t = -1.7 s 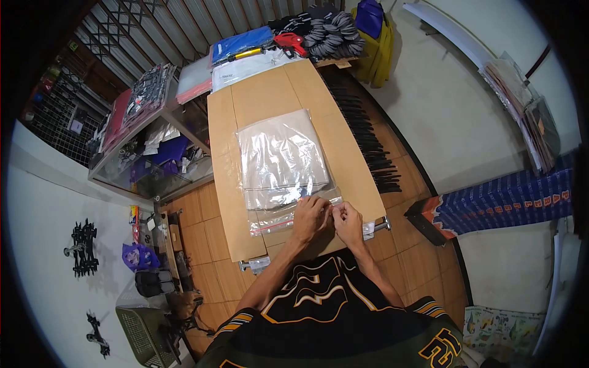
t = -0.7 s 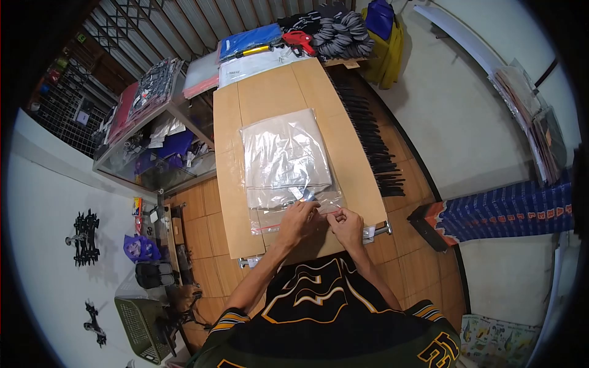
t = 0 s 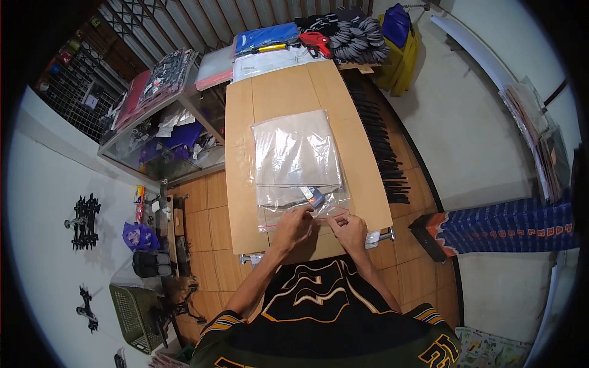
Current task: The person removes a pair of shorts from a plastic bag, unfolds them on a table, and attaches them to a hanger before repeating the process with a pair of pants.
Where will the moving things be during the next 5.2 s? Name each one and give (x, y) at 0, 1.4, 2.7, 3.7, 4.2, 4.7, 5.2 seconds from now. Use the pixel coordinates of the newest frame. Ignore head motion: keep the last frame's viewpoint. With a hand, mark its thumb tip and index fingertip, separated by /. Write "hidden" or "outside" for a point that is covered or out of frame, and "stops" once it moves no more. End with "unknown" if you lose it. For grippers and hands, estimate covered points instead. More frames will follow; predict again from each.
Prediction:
beige shorts with tags: (296, 159) (296, 159) (296, 159) (294, 160) (302, 175) (301, 195) (303, 194)
left hand: (311, 225)/(311, 211) (268, 183)/(264, 178) (254, 195)/(249, 190) (276, 145)/(262, 130) (276, 135)/(259, 130) (265, 134)/(257, 123) (255, 128)/(249, 129)
right hand: (332, 219)/(337, 221) (330, 222)/(335, 224) (329, 221)/(335, 224) (301, 202)/(296, 201) (304, 227)/(305, 216) (299, 241)/(299, 230) (295, 240)/(299, 213)

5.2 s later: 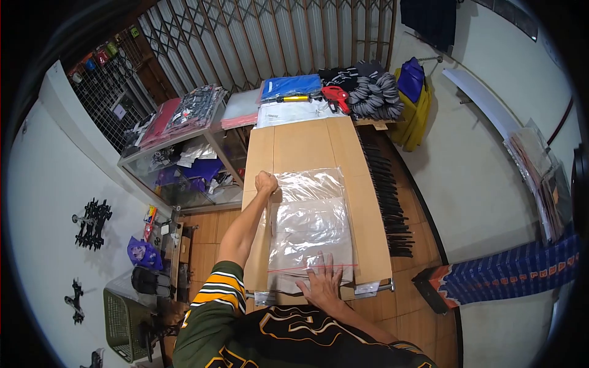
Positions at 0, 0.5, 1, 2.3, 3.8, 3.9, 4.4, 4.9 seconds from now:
clear plastic zip bag: (311, 219) (309, 218) (307, 214) (145, 251) (171, 182) (176, 172) (207, 120) (240, 96)
left hand: (273, 176)/(267, 175) (270, 172)/(270, 176) (262, 158)/(258, 155) (84, 255)/(78, 242) (134, 158)/(135, 160) (140, 147)/(142, 147) (178, 97)/(182, 94) (214, 78)/(219, 74)
right hand: (299, 283)/(306, 260) (299, 282)/(307, 259) (299, 283)/(308, 259) (191, 276)/(202, 252) (182, 169)/(183, 169) (186, 156)/(187, 157) (211, 105)/(214, 105) (249, 72)/(251, 73)

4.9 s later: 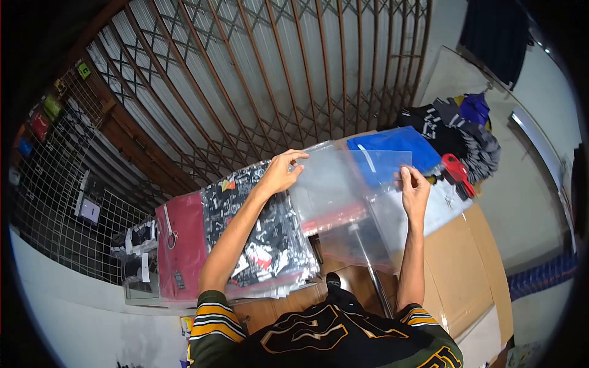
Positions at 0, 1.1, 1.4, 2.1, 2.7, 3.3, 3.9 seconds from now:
clear plastic zip bag: (354, 198) (320, 179) (319, 176) (318, 179) (323, 195) stops
left hand: (302, 168)/(307, 157) (292, 149)/(285, 141) (321, 217)/(319, 213) (326, 237)/(325, 223) (298, 334)/(307, 310) outside/(309, 356) outside
right hand: (404, 168)/(400, 167) (319, 216)/(321, 197) (329, 208)/(336, 191) (340, 215)/(350, 199) (333, 299)/(340, 292) outside/(366, 364) outside

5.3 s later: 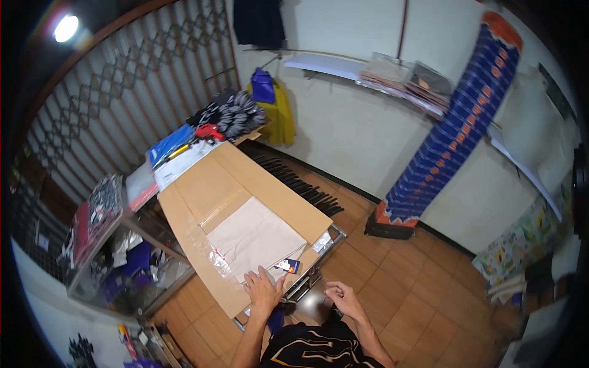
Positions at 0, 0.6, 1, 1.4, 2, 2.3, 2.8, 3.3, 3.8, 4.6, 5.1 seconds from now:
beige shorts with tags: (256, 241) (255, 242) (254, 243) (251, 245) (241, 231) (240, 226) (233, 218) (250, 237) stops
left hand: (283, 280)/(258, 269) (282, 262)/(260, 267) (286, 260)/(258, 263) (271, 259)/(244, 263) (229, 228)/(217, 225) (215, 220)/(203, 215) (225, 225)/(220, 218) (264, 272)/(265, 266) (271, 257)/(257, 247) (293, 331)/(284, 325) outside
right hand: (328, 293)/(327, 286) (308, 239)/(305, 234) (263, 222)/(259, 216) (254, 225)/(248, 217) (264, 246)/(256, 229) (262, 245)/(255, 230) (259, 223)/(256, 207) (303, 205)/(300, 203) (274, 252)/(265, 240) (299, 295)/(288, 288) outside

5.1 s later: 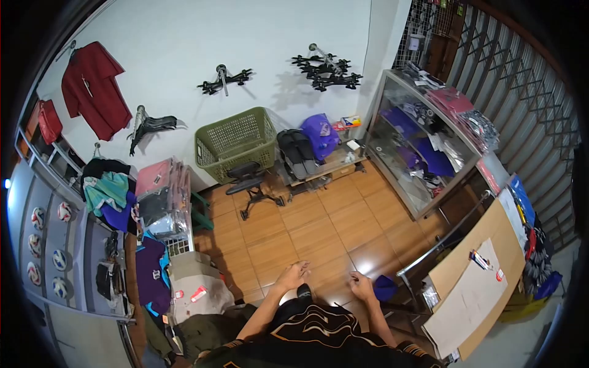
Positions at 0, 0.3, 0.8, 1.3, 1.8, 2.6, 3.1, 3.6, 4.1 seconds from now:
black clip hanger: hidden hidden hidden hidden (331, 82) (348, 84) (389, 162) (378, 278) (412, 335)
left hand: (308, 272)/(308, 264) (294, 245)/(293, 237) (309, 178)/(310, 174) (317, 119)/(318, 117) (312, 82)/(309, 80) (321, 85)/(322, 87) (367, 132)/(370, 134) (395, 229)/(397, 234) (438, 288)/(438, 291)
right hand: (351, 281)/(352, 273) (344, 267)/(346, 264) (345, 208)/(348, 207) (338, 129)/(338, 131) (337, 89)/(339, 92) (348, 87)/(349, 88) (385, 189)/(385, 191) (359, 325)/(364, 327) outside

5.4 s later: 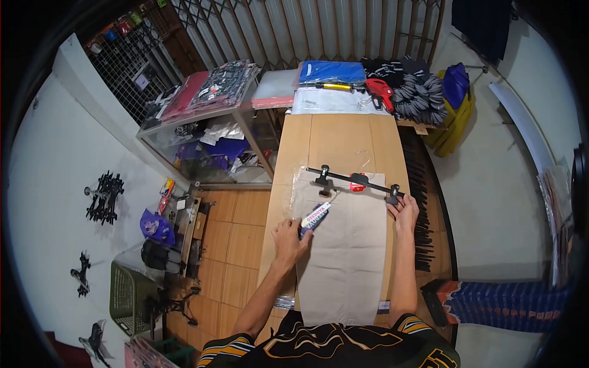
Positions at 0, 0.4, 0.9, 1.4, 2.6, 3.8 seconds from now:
black clip hanger: (358, 180) (345, 173) (342, 169) (342, 169) (345, 161) (343, 167)
left hand: (311, 234)/(301, 220) (324, 215)/(311, 200) (312, 179)/(305, 172) (311, 180)/(303, 172) (302, 176)/(295, 169) (302, 177)/(295, 171)
right hand: (407, 194)/(402, 194) (392, 176)/(390, 178) (388, 173)/(390, 173) (339, 164)/(343, 154) (312, 147)/(314, 149) (326, 173)/(329, 160)

